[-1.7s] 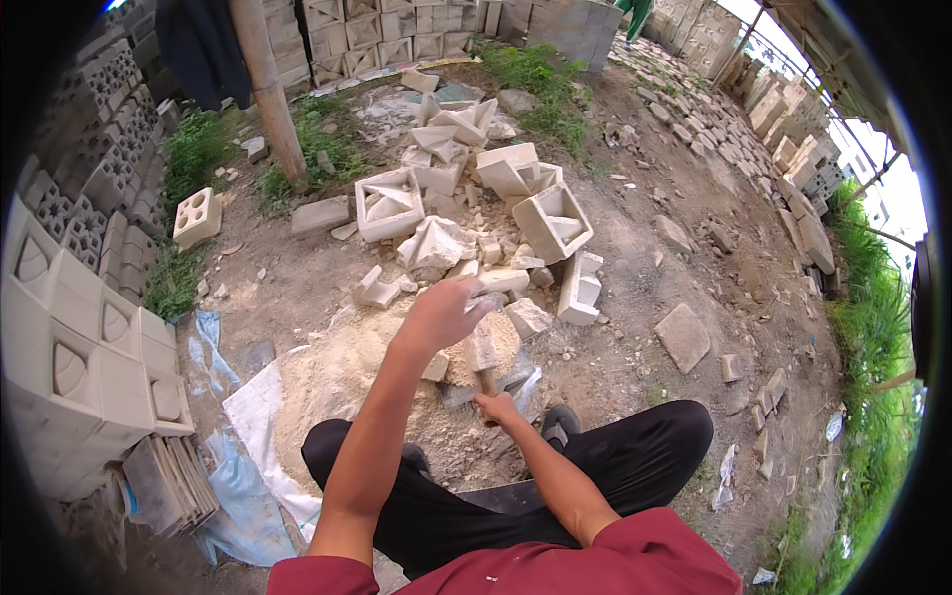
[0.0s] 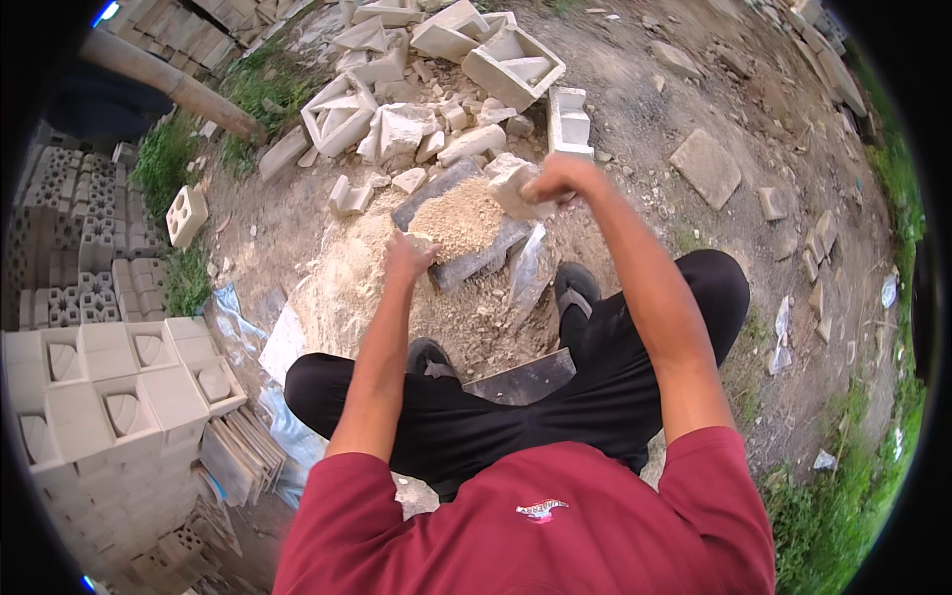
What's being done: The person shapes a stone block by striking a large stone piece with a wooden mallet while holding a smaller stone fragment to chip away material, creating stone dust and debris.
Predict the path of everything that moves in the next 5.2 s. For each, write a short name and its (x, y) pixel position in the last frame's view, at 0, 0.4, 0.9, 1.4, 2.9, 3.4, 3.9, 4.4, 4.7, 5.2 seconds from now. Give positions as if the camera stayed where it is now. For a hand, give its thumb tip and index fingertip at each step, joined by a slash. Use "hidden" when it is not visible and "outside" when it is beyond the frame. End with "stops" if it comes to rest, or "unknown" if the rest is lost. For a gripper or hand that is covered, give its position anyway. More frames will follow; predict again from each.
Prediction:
wooden mallet: (521, 190) (580, 201) (600, 188) (600, 188) (600, 188) (600, 188) (600, 188) (591, 189) (592, 197) (595, 210)
dark square plate: (461, 226) (461, 226) (459, 225) (401, 231) (461, 222) (463, 232) stops
cream stone fragment: (418, 244) (385, 206) (342, 175) (305, 184) (308, 190) (325, 177) (436, 206) (477, 243) (466, 242) (473, 232)
left hand: (432, 251)/(389, 230) (412, 198)/(365, 195) (351, 160)/(354, 163) (301, 156)/(313, 156) (296, 165)/(312, 164) (313, 159)/(327, 159) (458, 226)/(420, 187) (493, 269)/(476, 216) (480, 267)/(451, 223) (471, 223)/(459, 215)
right hand: (539, 196)/(551, 201) (594, 169)/(601, 165) (509, 221)/(532, 214) (444, 217)/(456, 198) (518, 218)/(521, 203) (510, 251)/(521, 239) (543, 186)/(552, 195) (622, 192)/(612, 164) (621, 198)/(614, 168) (624, 221)/(625, 214)

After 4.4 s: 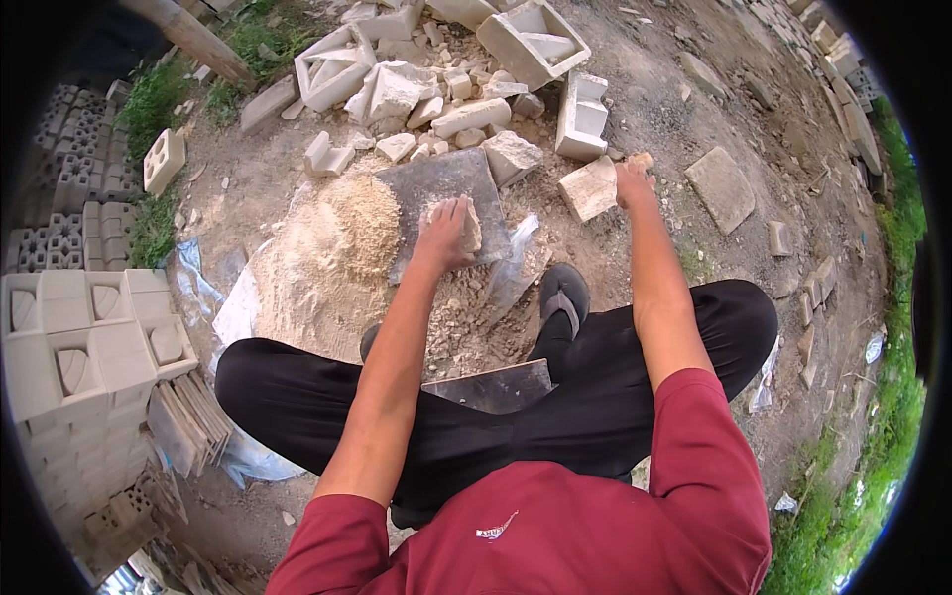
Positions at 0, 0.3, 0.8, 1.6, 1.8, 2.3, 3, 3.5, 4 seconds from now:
wooden mallet: (593, 187) (593, 196) (594, 210) (556, 124) (508, 131) (474, 149) (474, 193) (484, 143) (487, 190)
cream stone fragment: (458, 226) (446, 224) (454, 212) (450, 217) (446, 212) (437, 219) (443, 210) (448, 212) (440, 214)
left hand: (471, 258)/(462, 196) (457, 254)/(432, 200) (454, 203)/(443, 192) (454, 232)/(428, 197) (454, 241)/(428, 188) (447, 246)/(418, 200) (451, 243)/(424, 192) (449, 246)/(421, 196) (447, 243)/(415, 197)
right hand: (627, 196)/(621, 165) (625, 203)/(622, 169) (624, 228)/(626, 220) (557, 176)/(563, 185) (497, 194)/(501, 201) (473, 219)/(481, 221) (477, 244)/(486, 248) (473, 212)/(483, 215) (477, 247)/(485, 252)

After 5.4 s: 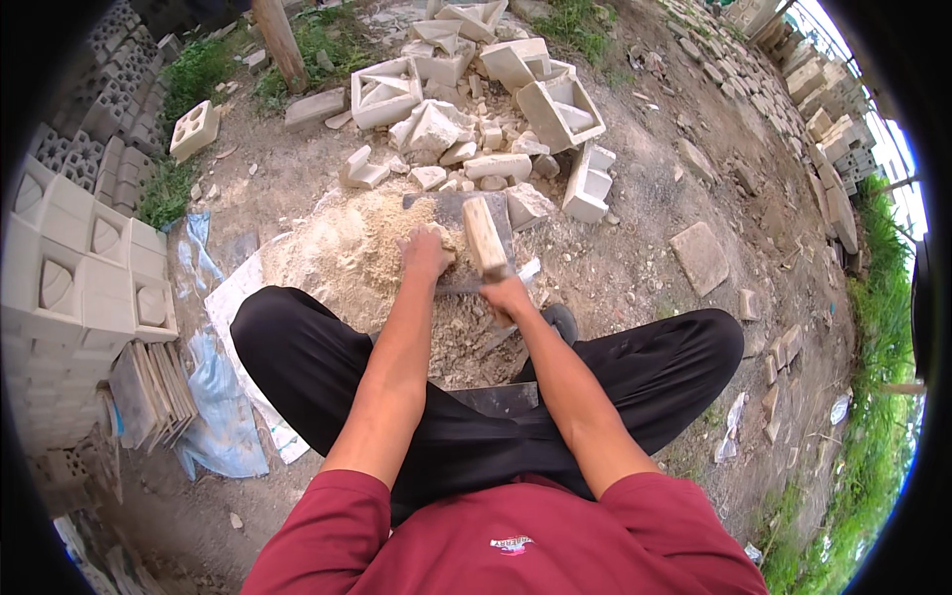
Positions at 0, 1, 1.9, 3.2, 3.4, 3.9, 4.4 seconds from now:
wooden mallet: (485, 241) (483, 238) (482, 234) (476, 197) (470, 238) stops
left hand: (443, 256)/(436, 230) (434, 267)/(420, 234) (437, 235)/(416, 241) (440, 246)/(426, 246) (446, 246)/(431, 245) (441, 249)/(430, 249) (436, 246)/(424, 245)
right hand: (487, 280)/(494, 284) (485, 279)/(494, 283) (480, 271)/(495, 274) (460, 252)/(475, 244) (464, 277)/(478, 269) (459, 281)/(472, 278) (458, 279)/(476, 271)

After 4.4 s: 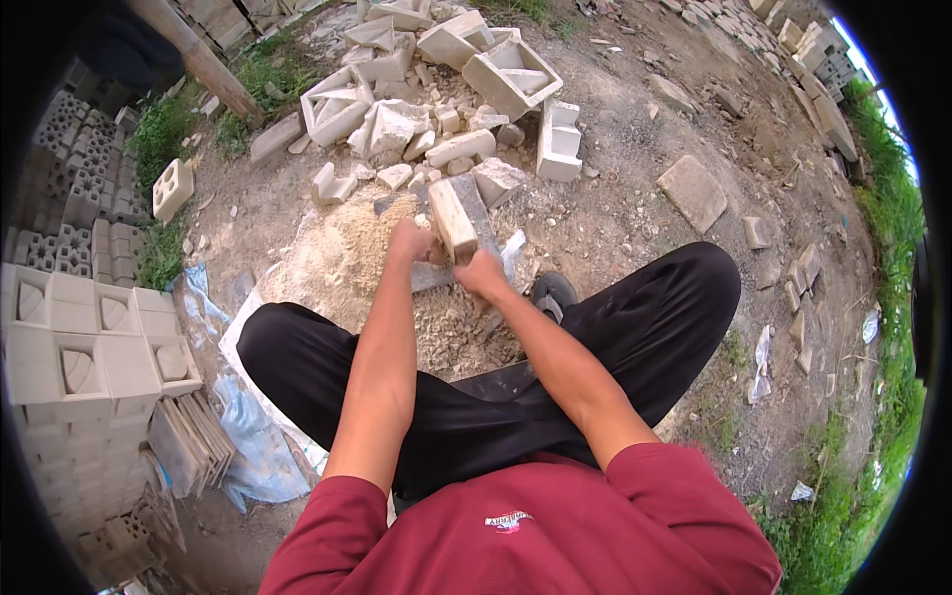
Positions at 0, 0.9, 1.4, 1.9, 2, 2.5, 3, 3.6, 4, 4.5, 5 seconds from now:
wooden mallet: (452, 223) (449, 225) (444, 212) (451, 194) (460, 192) (450, 203) (442, 227) (444, 219) (434, 212) (444, 201) (440, 195)
right hand: (449, 266)/(467, 253) (452, 273)/(467, 261) (450, 265)/(463, 249) (450, 252)/(466, 239) (452, 256)/(469, 238) (446, 255)/(464, 238) (451, 262)/(465, 254) (446, 266)/(458, 247) (435, 256)/(448, 237) (437, 247)/(447, 229) (443, 243)/(456, 223)

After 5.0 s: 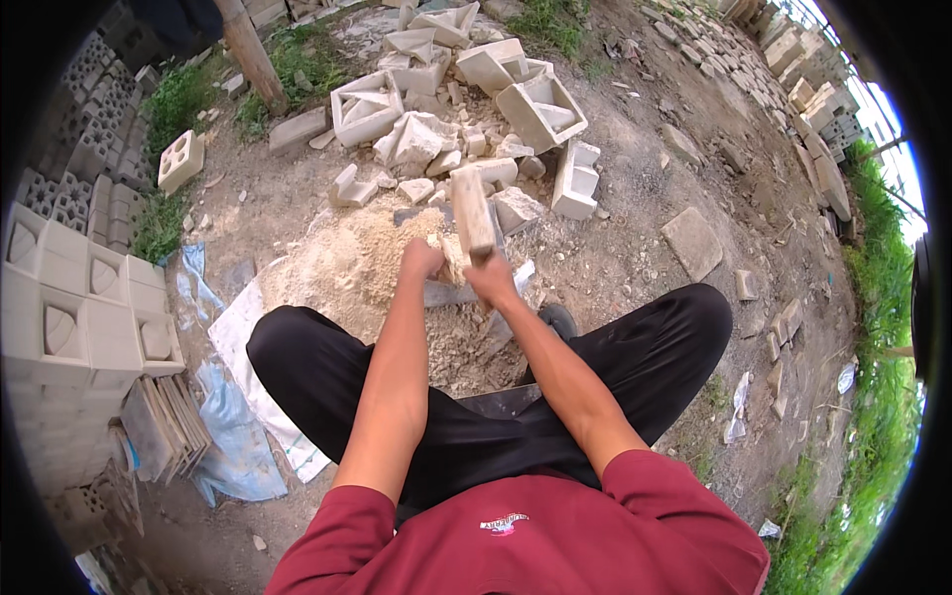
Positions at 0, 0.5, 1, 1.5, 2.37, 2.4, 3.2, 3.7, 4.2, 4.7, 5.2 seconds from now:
wooden mallet: (473, 216) (483, 204) (473, 190) (470, 207) (423, 252) (427, 249) (458, 229) (495, 244) (492, 246) (495, 217) (481, 245)
cream stone fragment: (446, 254) (454, 256) (439, 253) (437, 259) (368, 228) (363, 228) (353, 247) (442, 259) stops
left hand: (444, 256)/(435, 254) (450, 254)/(443, 255) (440, 259)/(434, 259) (437, 262)/(432, 264) (369, 230)/(359, 243) (363, 234)/(352, 247) (352, 244)/(348, 251) (427, 250)/(416, 247) (443, 260)/(422, 247) stops
right hand: (469, 262)/(483, 245) (472, 261)/(489, 248) (467, 255)/(485, 240) (462, 261)/(478, 247) (426, 296)/(438, 298) (426, 294)/(438, 295) (449, 274)/(463, 276) (483, 287)/(490, 290) (482, 286)/(490, 295) (476, 264)/(480, 264) (473, 279)/(479, 274)

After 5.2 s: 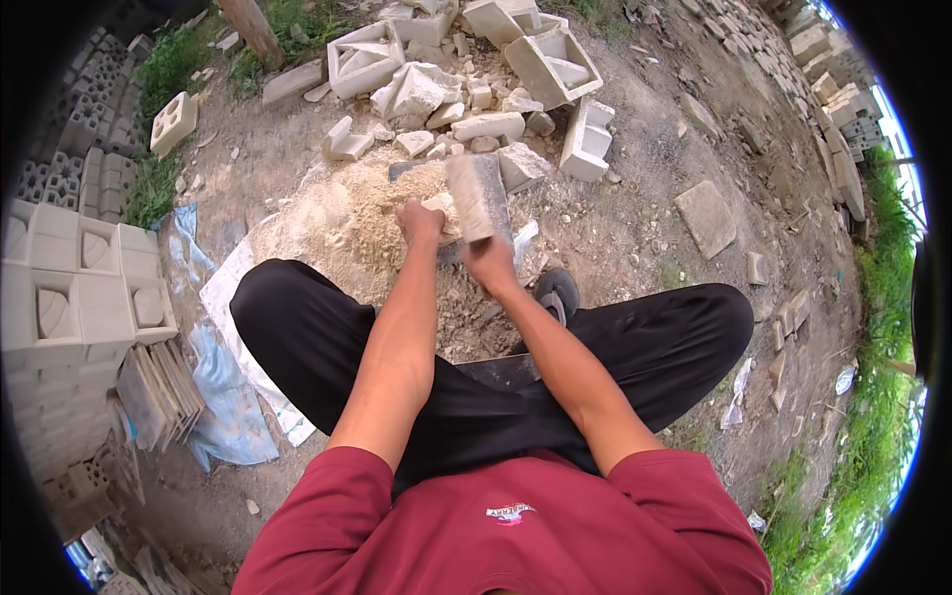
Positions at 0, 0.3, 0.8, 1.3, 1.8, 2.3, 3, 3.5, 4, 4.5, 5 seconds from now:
wooden mallet: (478, 202) (480, 171) (482, 179) (484, 180) (484, 187) (485, 188) (474, 173) (496, 155) (486, 168) (476, 176) (477, 179)
cream stone fragment: (440, 214) (443, 214) (444, 214) (442, 216) (446, 215) (422, 206) (440, 215) (446, 217) stops
right hand: (467, 239)/(474, 234) (468, 226)/(476, 225) (466, 235)/(477, 232) (471, 232)/(482, 233) (478, 231)/(488, 230) (476, 232)/(488, 236) (462, 230)/(470, 230) (477, 216)/(489, 212) (474, 225)/(486, 218) (470, 232)/(481, 227) (463, 229)/(475, 224)

